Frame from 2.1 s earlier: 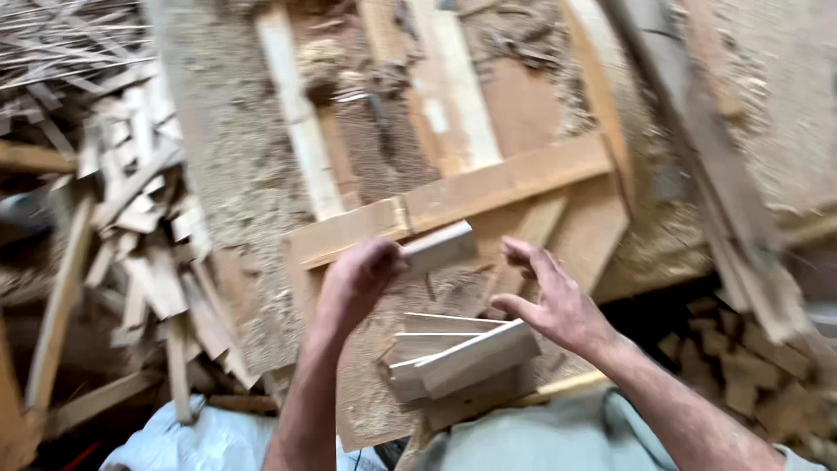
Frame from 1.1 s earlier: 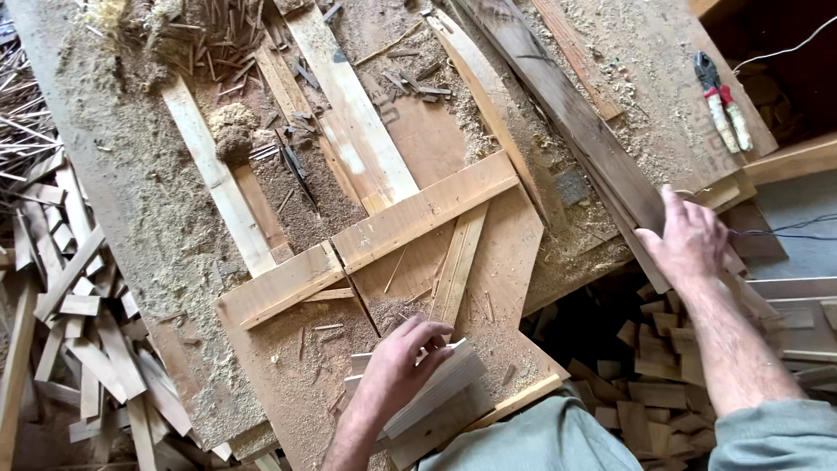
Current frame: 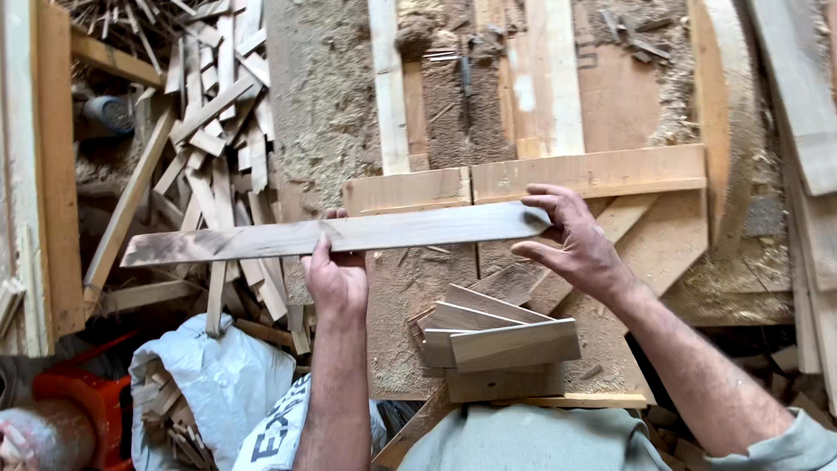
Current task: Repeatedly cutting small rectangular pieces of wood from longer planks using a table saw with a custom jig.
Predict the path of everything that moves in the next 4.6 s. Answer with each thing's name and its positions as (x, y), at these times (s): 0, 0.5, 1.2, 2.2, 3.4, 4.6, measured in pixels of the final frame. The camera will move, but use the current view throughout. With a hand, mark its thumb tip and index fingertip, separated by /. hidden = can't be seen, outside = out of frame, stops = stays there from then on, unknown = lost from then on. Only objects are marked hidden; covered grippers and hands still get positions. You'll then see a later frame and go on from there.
long plank with dark streaks: (333, 235) (330, 221) (228, 174) hidden hidden hidden
straight-grained grey plank: (804, 79) hidden hidden outside (148, 196) (350, 190)
left hand: (324, 233)/(317, 220) (312, 218)/(305, 230) (241, 267)/(239, 255) (415, 264)/(421, 240) (246, 257)/(227, 213) (433, 221)/(445, 177)
right hand: (517, 241)/(527, 200) (508, 208)/(512, 191) (495, 329)/(488, 322) outside (487, 303)/(481, 294) (523, 207)/(520, 181)

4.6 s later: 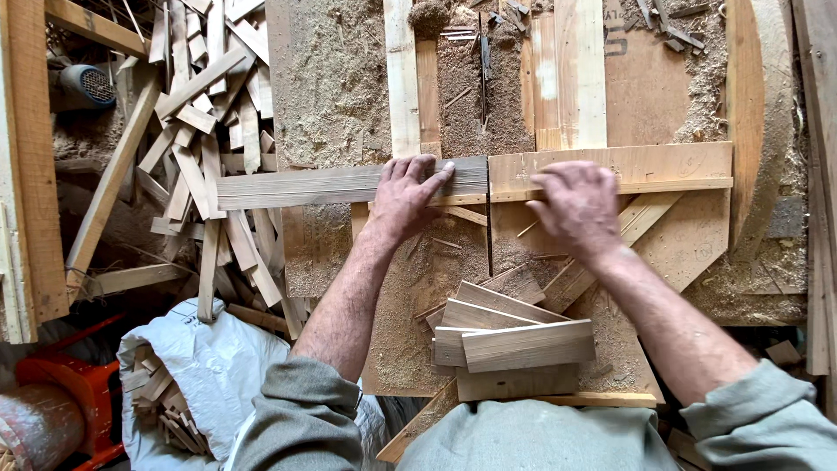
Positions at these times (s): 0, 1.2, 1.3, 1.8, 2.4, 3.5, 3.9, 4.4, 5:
wooden crosscut sled jig: (526, 259) (528, 248) (523, 251) (523, 251) (517, 234) (522, 245) (522, 245) (522, 245) (515, 162)
straight-grained grey plank: (351, 183) (350, 175) (356, 184) (445, 176) (448, 157) (429, 176) (502, 170) (495, 166) (481, 79)
short straight-grained wood piece: hidden hidden hidden hidden hidden (490, 333) (488, 363) stops
left hand: (437, 217)/(452, 172) (441, 204)/(450, 158) (453, 209)/(459, 167) (550, 198)/(555, 162) (413, 195)/(422, 155) (458, 199)/(463, 171) (528, 192)/(532, 170) (436, 213)/(433, 172) (424, 126)/(429, 93)
right hand: (533, 206)/(532, 179) (552, 196)/(552, 181) (569, 218)/(566, 199) (613, 218)/(618, 191) (541, 179)/(534, 138) (523, 288)/(523, 277) (579, 235)/(583, 216) (541, 190)/(534, 149) (542, 103)/(530, 63)

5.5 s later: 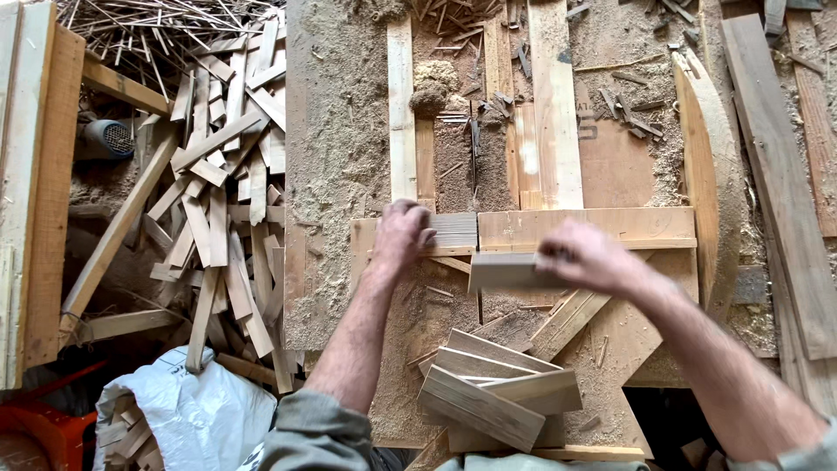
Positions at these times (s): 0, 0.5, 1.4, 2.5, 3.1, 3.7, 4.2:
wooden crosscut sled jig: (517, 305) (517, 305) (517, 305) (517, 305) (517, 305) (526, 300) (526, 231)
straight-grained grey plank: (441, 230) (522, 346) hidden hidden hidden hidden hidden
long brown knotted plank: (782, 183) (782, 183) (768, 185) (324, 250) (335, 231) (343, 232) (345, 170)
short straight-grained wood piece: (523, 271) (519, 390) stops
left hand: (431, 234)/(424, 210) (497, 325)/(506, 302) (546, 466)/(551, 449) (330, 263)/(331, 262) (425, 254)/(416, 214) (441, 259)/(455, 216) (444, 199)/(458, 158)
right hand: (536, 269)/(534, 258) (545, 355)/(562, 319) (805, 345)/(836, 323) (491, 248)/(489, 243) (489, 259)/(475, 240) (544, 248)/(550, 236) (545, 182)/(551, 171)

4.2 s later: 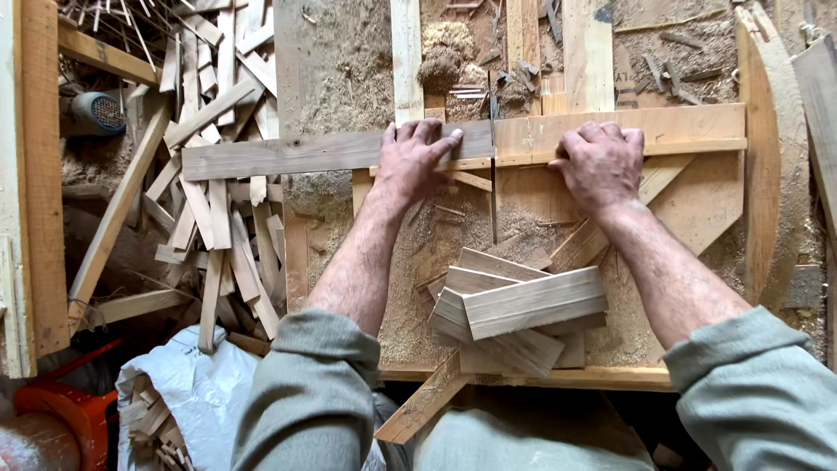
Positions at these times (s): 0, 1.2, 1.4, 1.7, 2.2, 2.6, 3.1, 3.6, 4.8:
wooden crosscut sled jig: (536, 222) (525, 295) (525, 295) (525, 295) (526, 232) (526, 224) (531, 291) (531, 291) (526, 216)
long brown knotted plank: (337, 152) (429, 213) (432, 215) (437, 222) (434, 152) (376, 151) (412, 215) (479, 209) (432, 137)
short brown wood piece: hidden hidden hidden hidden hidden (544, 133) (516, 377) (526, 401) (526, 401)
left hand: (445, 186)/(460, 140) (564, 232)/(565, 205) (565, 231)/(563, 213) (487, 255)/(484, 214) (421, 188)/(436, 149) (418, 178)/(432, 142) (464, 238)/(470, 209) (541, 227)/(542, 210) (421, 176)/(433, 142)
right hand: (559, 165)/(566, 153) (653, 291)/(647, 277) (575, 263)/(580, 204) (547, 243)/(540, 202) (552, 168)/(543, 133) (545, 152)/(541, 119) (535, 336)/(537, 325) (571, 269)/(577, 224) (536, 153)/(531, 118)

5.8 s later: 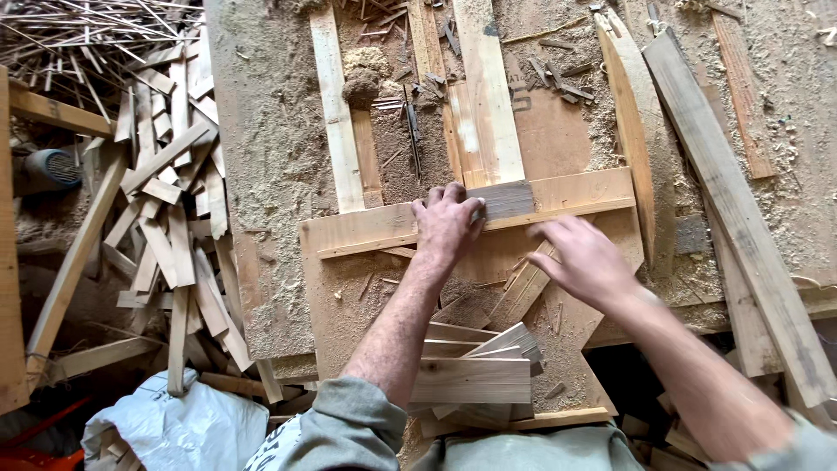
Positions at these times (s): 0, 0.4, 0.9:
wooden crosscut sled jig: (475, 281) (475, 281) (465, 214)
long brown knotted plank: (484, 203) (466, 208) (459, 136)
left hand: (478, 225)/(477, 211) (415, 257)/(406, 226) (371, 191)/(366, 174)
right hand: (527, 260)/(526, 233) (476, 235)/(460, 199) (468, 163)/(452, 132)

